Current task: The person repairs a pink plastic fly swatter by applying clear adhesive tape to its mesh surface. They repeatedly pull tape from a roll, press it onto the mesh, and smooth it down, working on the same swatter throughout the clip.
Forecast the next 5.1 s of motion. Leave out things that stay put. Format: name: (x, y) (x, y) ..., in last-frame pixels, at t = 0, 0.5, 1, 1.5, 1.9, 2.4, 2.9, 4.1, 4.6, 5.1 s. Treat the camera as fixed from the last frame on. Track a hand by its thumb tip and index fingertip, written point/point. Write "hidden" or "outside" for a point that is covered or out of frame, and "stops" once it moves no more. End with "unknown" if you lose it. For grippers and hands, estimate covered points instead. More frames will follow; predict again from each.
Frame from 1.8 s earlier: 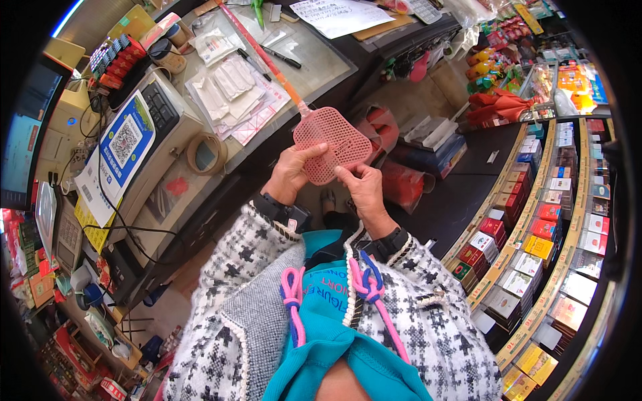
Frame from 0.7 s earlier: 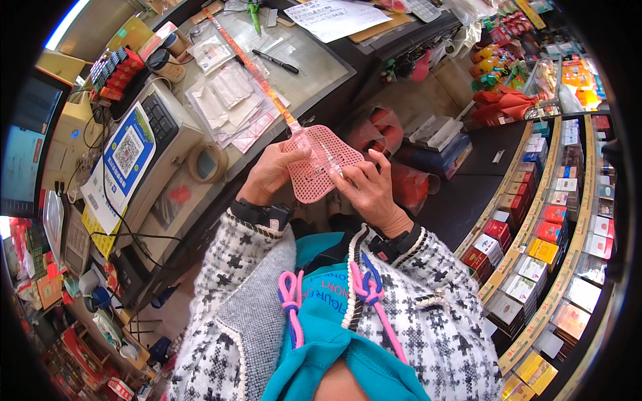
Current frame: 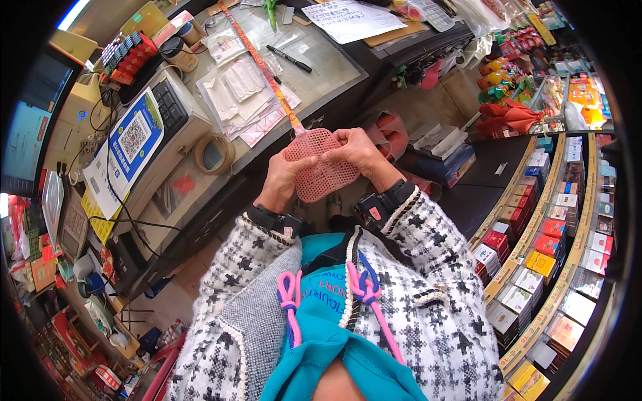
pink plastic fly swatter: (319, 155) (321, 159) (326, 155) (328, 158) (325, 163) (294, 116) stops
roll of clear adhesive tape: (214, 153) (214, 153) (214, 153) (214, 153) (214, 153) (214, 153) (213, 151) (339, 176) (336, 186) (330, 184)
left hand: (315, 156)/(313, 143) (313, 163)/(315, 151) (325, 158)/(323, 146) (317, 154)/(318, 149) (320, 164)/(323, 163) (251, 155)/(246, 147) (232, 162)/(224, 157) (308, 172)/(320, 170) (320, 190)/(324, 182) (322, 187)/(318, 185)
right hand: (323, 157)/(324, 147) (325, 145)/(327, 146) (338, 151)/(345, 134) (318, 137)/(319, 132) (291, 114)/(290, 112) (261, 66)/(261, 66) (272, 59)/(272, 53) (362, 147)/(347, 150) (354, 160)/(345, 163) (347, 160)/(343, 165)

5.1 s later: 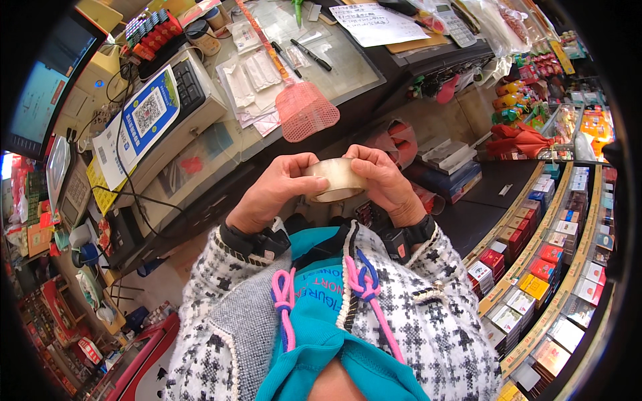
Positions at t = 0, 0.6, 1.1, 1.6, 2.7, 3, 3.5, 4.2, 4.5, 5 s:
roll of clear adhesive tape: (335, 179) (321, 175) (324, 175) (317, 172) (309, 192) (310, 192) (308, 190) (314, 169) (307, 144) (292, 132)
left hand: (327, 182)/(323, 180) (316, 180)/(320, 175) (330, 186)/(331, 172) (319, 181)/(321, 168) (305, 171)/(320, 178) (309, 171)/(324, 182) (306, 168)/(321, 178) (309, 169)/(317, 161) (318, 166)/(309, 143) (318, 159)/(305, 152)
right hand: (354, 159)/(350, 163) (348, 156)/(347, 148) (343, 174)/(346, 171) (337, 171)/(336, 164) (328, 180)/(327, 170) (337, 178)/(329, 173) (324, 174)/(323, 167) (334, 157)/(334, 149) (322, 151)/(325, 141) (317, 147)/(322, 139)

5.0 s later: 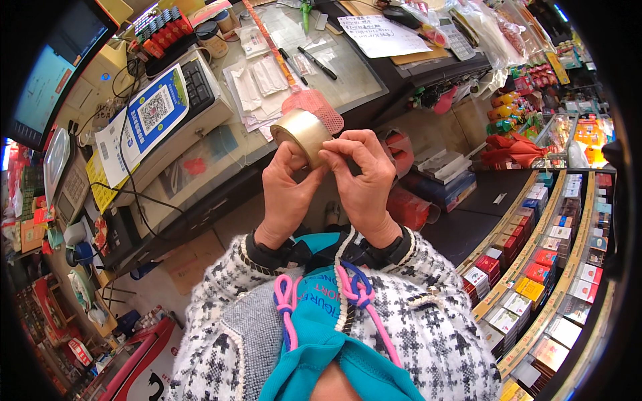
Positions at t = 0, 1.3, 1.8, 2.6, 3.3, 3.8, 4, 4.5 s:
roll of clear adhesive tape: (302, 137) (297, 137) (312, 148) (295, 136) (257, 136) (243, 148) (242, 147) (259, 139)
left hand: (326, 164)/(313, 157) (317, 162)/(308, 154) (313, 149)/(313, 140) (266, 126)/(280, 118) (236, 134)/(240, 127) (224, 150)/(225, 143) (223, 151)/(225, 143) (248, 144)/(247, 127)
right hand: (326, 152)/(332, 144) (326, 153)/(333, 149) (335, 151)/(344, 150) (340, 152)/(353, 146) (328, 109)/(333, 104) (306, 99)/(309, 89) (308, 98)/(312, 91) (308, 93)/(317, 85)

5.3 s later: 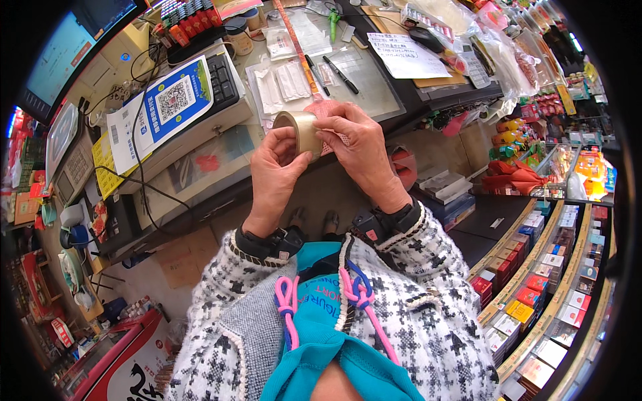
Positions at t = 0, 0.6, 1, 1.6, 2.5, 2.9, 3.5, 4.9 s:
roll of clear adhesive tape: (298, 135) (298, 135) (295, 131) (294, 130) (306, 187) (304, 191) (304, 185) (327, 210)
left hand: (311, 154)/(300, 132) (311, 161)/(302, 138) (304, 156)/(292, 134) (310, 162)/(296, 143) (299, 160)/(297, 176) (298, 162)/(296, 180) (288, 157)/(295, 169) (307, 205)/(324, 197)
right hand: (320, 136)/(320, 126) (329, 138)/(333, 131) (322, 132)/(326, 124) (326, 132)/(336, 141) (318, 184)/(311, 179) (322, 185)/(309, 180) (313, 169)/(316, 176) (323, 174)/(327, 195)

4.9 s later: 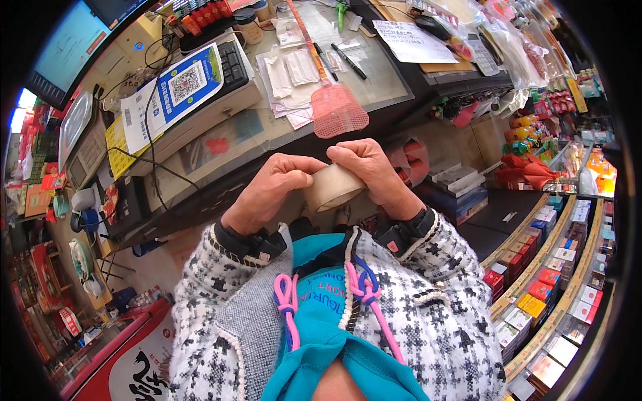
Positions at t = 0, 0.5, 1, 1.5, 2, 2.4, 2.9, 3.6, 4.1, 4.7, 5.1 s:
roll of clear adhesive tape: (333, 186) (329, 184) (334, 179) (334, 174) (342, 166) (353, 158) (345, 170) stops
left hand: (312, 180)/(330, 174) (313, 181)/(326, 178) (320, 176)/(329, 172) (328, 159)/(328, 169) (332, 167)/(335, 166) (328, 167)/(333, 163) (329, 162)/(341, 160) (324, 165)/(334, 167) (319, 167)/(336, 164) (320, 159)/(336, 161) (315, 162)/(337, 161)
right hand: (329, 149)/(333, 171) (323, 150)/(338, 170) (329, 146)/(341, 168) (334, 140)/(339, 160) (349, 124)/(346, 144) (370, 110)/(364, 127) (354, 124)/(344, 142) (347, 132)/(335, 142) (345, 131)/(338, 148) stops

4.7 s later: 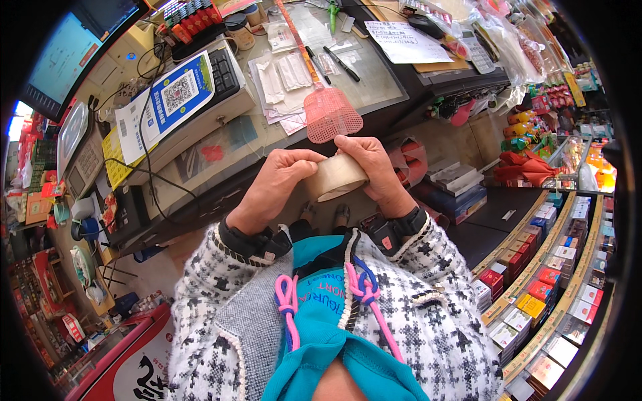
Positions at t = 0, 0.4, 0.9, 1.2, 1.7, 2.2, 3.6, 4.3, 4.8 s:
roll of clear adhesive tape: (335, 176) (334, 177) (321, 151) (314, 146) (318, 148) (320, 155) (311, 148) (306, 153) (284, 136)
left hand: (314, 166)/(330, 167) (309, 169)/(331, 167) (328, 169)/(326, 154) (328, 163)/(324, 149) (335, 166)/(328, 151) (330, 161)/(325, 152) (323, 154)/(315, 150) (313, 153)/(307, 151) (301, 146)/(289, 131)
right hand: (339, 137)/(337, 156) (340, 138)/(335, 154) (350, 129)/(344, 118) (336, 146)/(332, 131) (343, 141)/(348, 138) (348, 129)/(351, 125) (349, 134)/(353, 132) (383, 108)/(386, 110) (378, 103)/(380, 104)

